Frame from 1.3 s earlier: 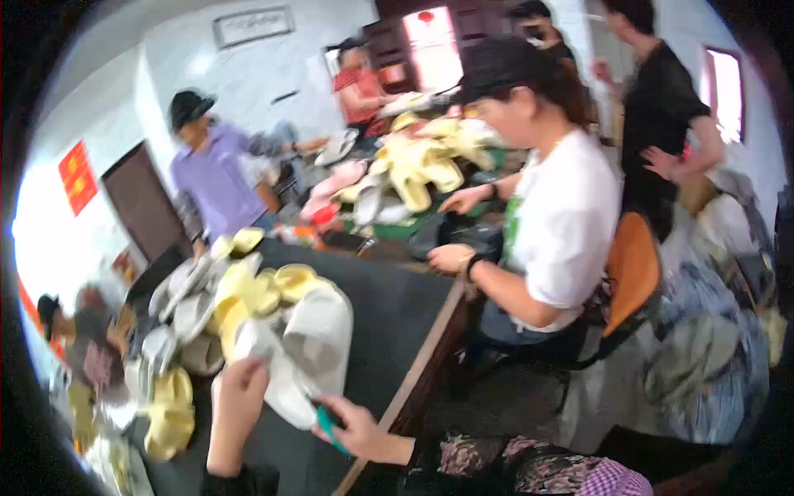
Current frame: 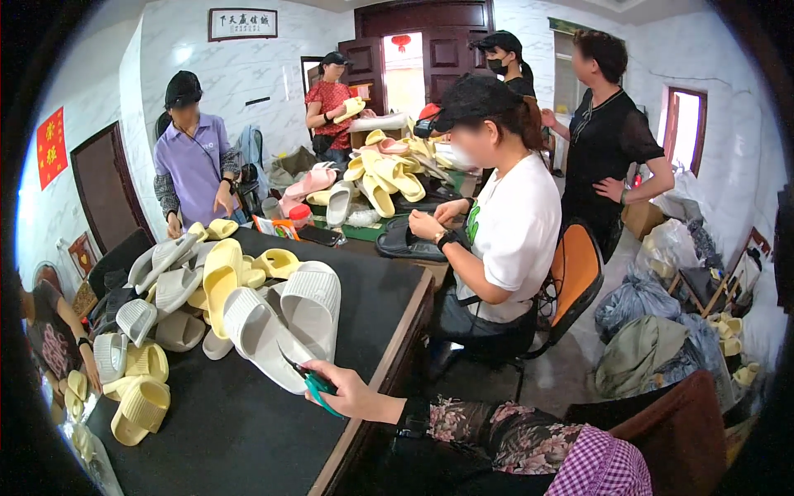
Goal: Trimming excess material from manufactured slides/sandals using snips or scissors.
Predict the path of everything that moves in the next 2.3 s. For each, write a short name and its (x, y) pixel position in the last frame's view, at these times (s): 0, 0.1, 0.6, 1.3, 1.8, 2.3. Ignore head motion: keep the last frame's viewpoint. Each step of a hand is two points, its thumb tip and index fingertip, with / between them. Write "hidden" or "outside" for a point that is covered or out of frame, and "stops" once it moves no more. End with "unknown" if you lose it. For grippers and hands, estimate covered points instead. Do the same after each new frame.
green-handled snips: (315, 386) (314, 385) (317, 385) (337, 378) (264, 403) (239, 424)
right hand: (308, 393)/(302, 367) (308, 394)/(301, 367) (309, 394)/(302, 367) (324, 381)/(314, 353) (258, 417)/(233, 390) (242, 440)/(214, 419)

